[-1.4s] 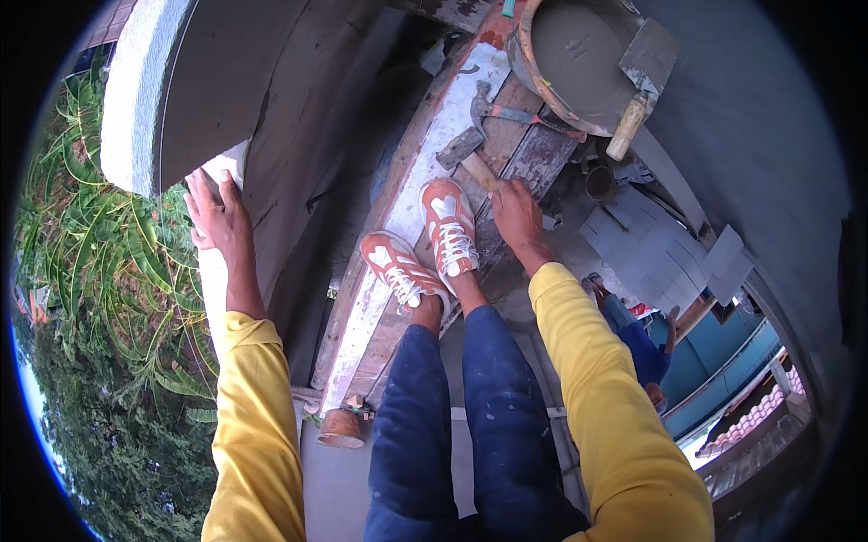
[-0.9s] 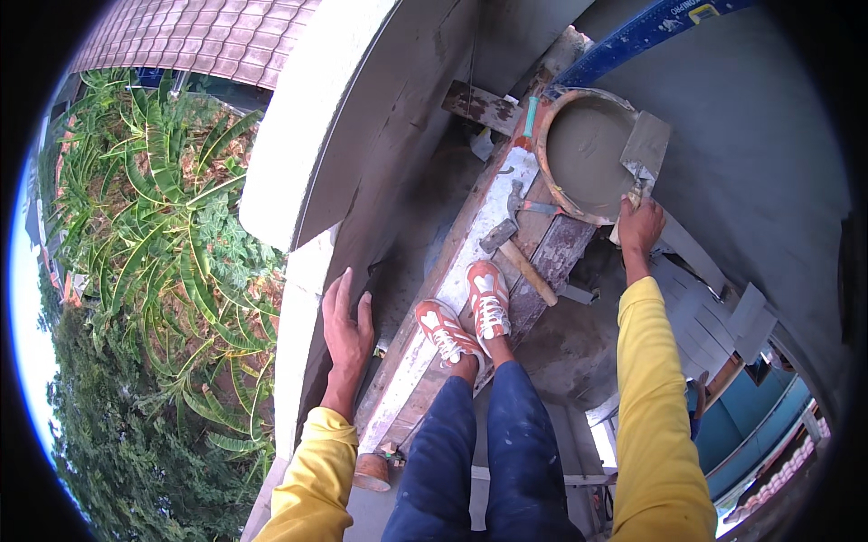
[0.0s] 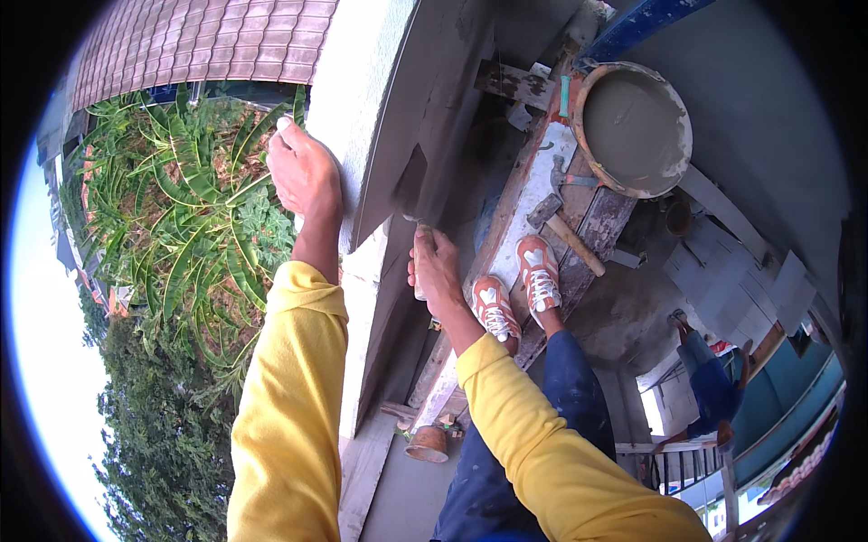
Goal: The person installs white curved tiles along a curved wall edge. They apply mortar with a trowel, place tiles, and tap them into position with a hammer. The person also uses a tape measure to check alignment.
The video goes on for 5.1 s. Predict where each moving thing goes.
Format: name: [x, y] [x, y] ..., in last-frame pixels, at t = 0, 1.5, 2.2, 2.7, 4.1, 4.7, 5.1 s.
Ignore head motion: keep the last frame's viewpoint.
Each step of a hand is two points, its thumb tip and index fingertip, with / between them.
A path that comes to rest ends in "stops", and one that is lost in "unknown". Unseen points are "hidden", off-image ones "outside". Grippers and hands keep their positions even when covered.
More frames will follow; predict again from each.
steel trowel with wooden handle: [412, 203] [559, 115] [673, 247] [683, 230] outside outside outside
left hand: [283, 121]/[286, 135] [283, 120]/[295, 134] [291, 109]/[295, 123] [328, 120]/[319, 123] [336, 121]/[328, 118] stops
right hand: [417, 230]/[411, 239] [548, 180]/[561, 173] [648, 281]/[663, 272] [670, 295]/[691, 288] outside outside outside

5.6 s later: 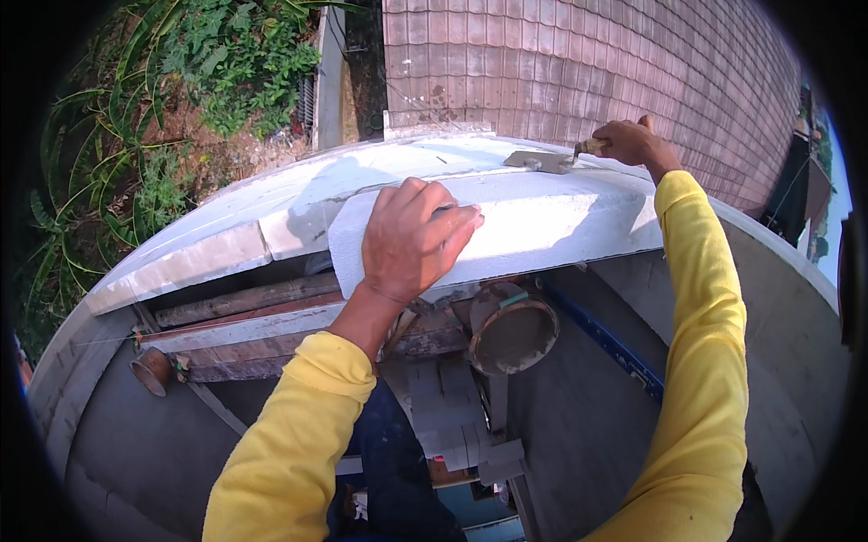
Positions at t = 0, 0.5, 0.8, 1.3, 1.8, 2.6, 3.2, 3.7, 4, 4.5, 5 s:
steel trowel with wooden handle: [553, 160] [457, 165] [385, 175] [459, 92] [515, 364] [510, 352] [446, 349] [371, 229] [329, 227] [254, 268] [229, 259]
left hand: [471, 224]/[474, 214] [474, 225]/[475, 212] [476, 225]/[453, 221] [467, 220]/[448, 224] [431, 230]/[437, 211] [325, 412]/[322, 404] [287, 398]/[289, 394] [253, 405]/[258, 396] [244, 408]/[249, 399] [226, 400]/[230, 393] [217, 395]/[218, 387]
right hand: [600, 152]/[597, 138] [503, 152]/[501, 136] [435, 155]/[434, 134] [543, 143]/[552, 111] [507, 390]/[512, 388] [493, 373]/[495, 377] [415, 375]/[415, 373] [344, 246]/[365, 252] [308, 245]/[321, 243] [247, 294]/[255, 289] [225, 298]/[232, 292]

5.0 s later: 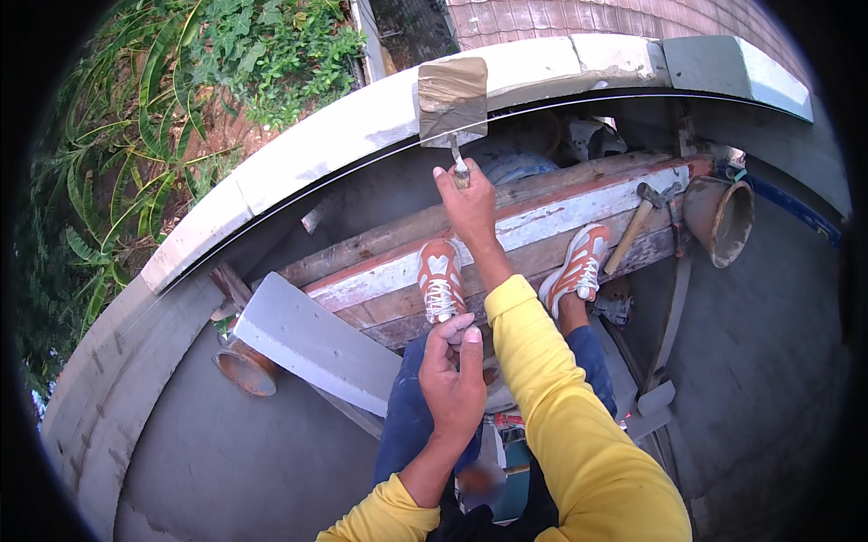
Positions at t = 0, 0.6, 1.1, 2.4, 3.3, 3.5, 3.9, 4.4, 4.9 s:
steel trowel with wooden handle: [453, 119] [696, 240] [715, 222] [654, 99] [546, 70] [480, 70] [325, 128] [434, 199] [484, 175]
left hand: [473, 331]/[468, 318] [494, 314]/[485, 305] [528, 324]/[522, 320] [479, 328]/[474, 321] [465, 339]/[465, 330] [453, 340]/[454, 331] [421, 338]/[424, 328] [400, 336]/[402, 326] [432, 330]/[429, 319]
right hand: [443, 180]/[447, 177] [674, 270]/[678, 272] [715, 236]/[710, 245] [659, 161]/[658, 147] [607, 130]/[590, 94] [543, 133]/[529, 95] [391, 180]/[382, 150] [438, 238]/[453, 240] [521, 202]/[534, 192]

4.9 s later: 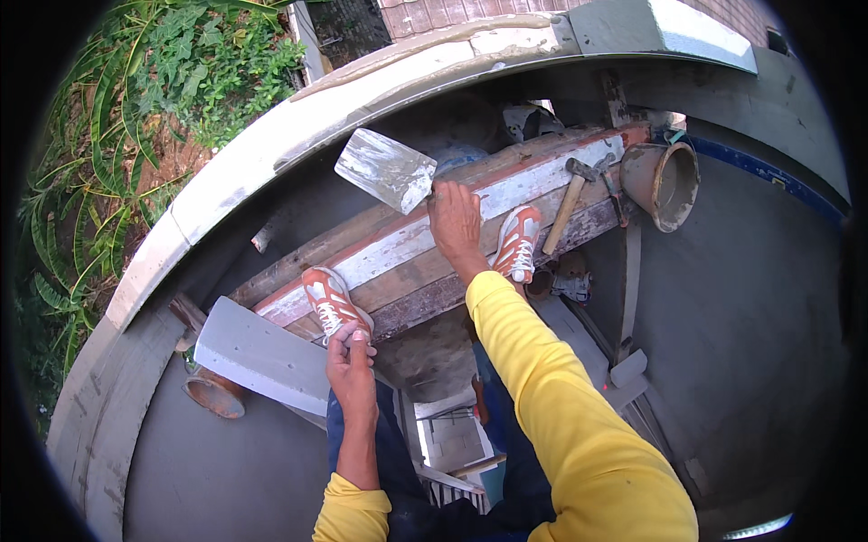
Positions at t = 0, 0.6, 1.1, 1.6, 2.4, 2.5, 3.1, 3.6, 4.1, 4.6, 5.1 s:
steel trowel with wooden handle: [395, 176] [654, 185] [680, 205] [487, 157] [327, 206] [308, 227] [332, 101] [330, 171] [331, 245] [364, 169] [326, 138]
left hand: [359, 335]/[357, 325] [404, 323]/[391, 316] [424, 321]/[415, 314] [403, 330]/[397, 321] [332, 348]/[330, 335] [323, 347]/[322, 334] [328, 334]/[329, 323] [334, 336]/[335, 325] [323, 334]/[324, 323] [317, 335]/[319, 323] [313, 336]/[316, 324]
right hand: [435, 196]/[446, 184] [656, 199]/[658, 206] [674, 225]/[665, 234] [482, 219]/[482, 217] [320, 240]/[335, 227] [313, 262]/[325, 245] [382, 140]/[381, 111] [353, 206]/[362, 188] [347, 276]/[346, 261] [368, 224]/[390, 208] [343, 194]/[363, 175]

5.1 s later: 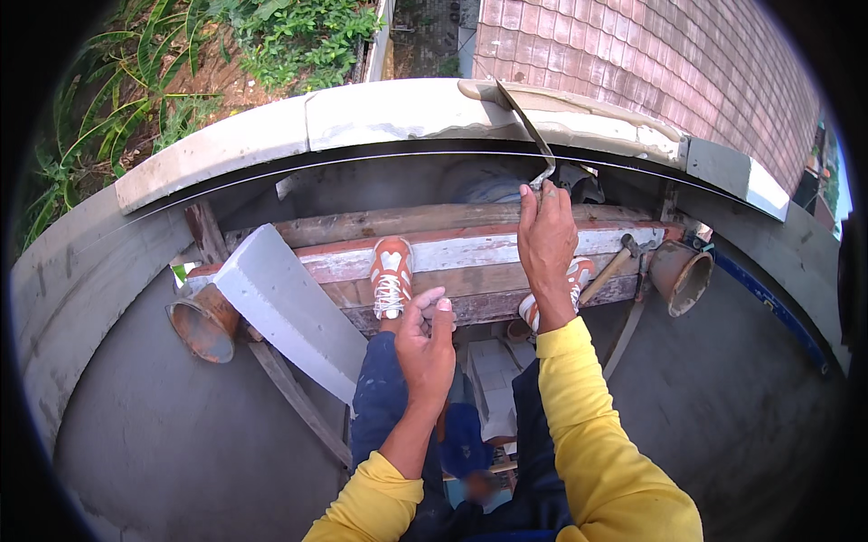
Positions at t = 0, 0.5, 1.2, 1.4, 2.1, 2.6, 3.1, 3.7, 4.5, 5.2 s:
steel trowel with wooden handle: [534, 138] [471, 106] [692, 286] [692, 298] [680, 295] [676, 307] [692, 314] [709, 311] [675, 290] [676, 290]
white rectangular concrete block: [292, 312] [292, 312] [292, 312] [292, 312] [292, 312] [290, 317] [288, 314] [332, 285] [568, 225] [662, 224]
left hand: [446, 303]/[444, 292] [435, 302]/[432, 291] [463, 319]/[455, 313] [480, 341]/[472, 334] [506, 341]/[496, 333] [321, 329]/[275, 327] [288, 302]/[238, 315] [353, 350]/[295, 322] [629, 345]/[617, 326] [676, 311]/[696, 264]
right hand: [527, 190]/[544, 184] [506, 159]/[518, 139] [678, 312]/[679, 315] [688, 314]/[688, 319] [670, 313]/[665, 315] [678, 312]/[672, 313] [693, 316]/[688, 316] [707, 317]/[701, 318] [673, 306]/[672, 309] [671, 306]/[660, 308]

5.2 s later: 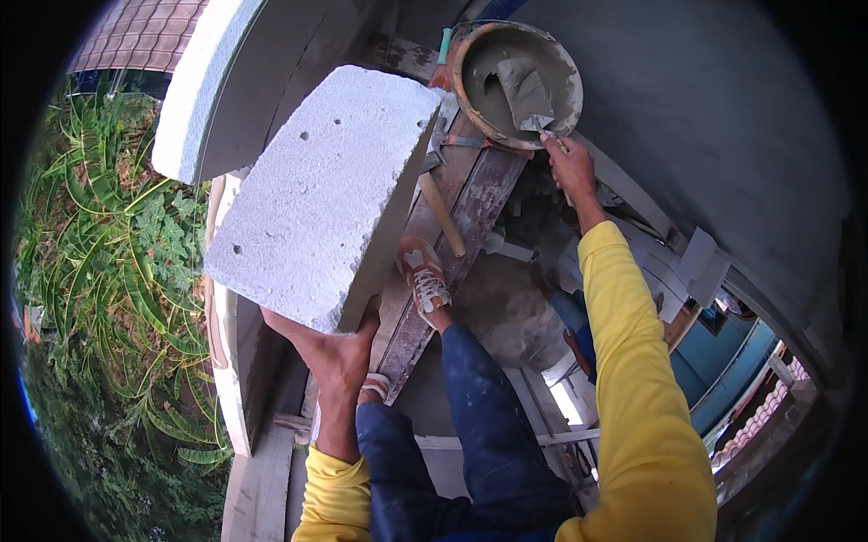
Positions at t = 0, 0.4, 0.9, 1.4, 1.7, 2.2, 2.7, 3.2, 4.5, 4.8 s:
steel trowel with wooden handle: [530, 106] [562, 102] [576, 198] [514, 119] [494, 295] [517, 108] [468, 200] [575, 91] hidden hidden
white rectangular concrete block: [325, 201] [418, 171] [422, 169] [423, 164] [418, 155] [398, 189] [366, 190] [332, 185] [428, 216] [372, 314]
left hand: [375, 302]/[295, 276] [418, 266]/[330, 232] [416, 267]/[330, 234] [418, 257]/[332, 230] [406, 256]/[326, 231] [406, 283]/[307, 260] [381, 292]/[284, 267] [372, 283]/[266, 264] [377, 293]/[338, 261] [351, 385]/[306, 357]
right hand: [543, 135]/[548, 144] [566, 172]/[575, 162] [579, 243]/[601, 232] [574, 212]/[589, 171] [548, 310]/[566, 283] [549, 155]/[561, 131] [533, 228]/[525, 251] [557, 116]/[573, 121] [392, 259]/[340, 256] [369, 341]/[307, 342]

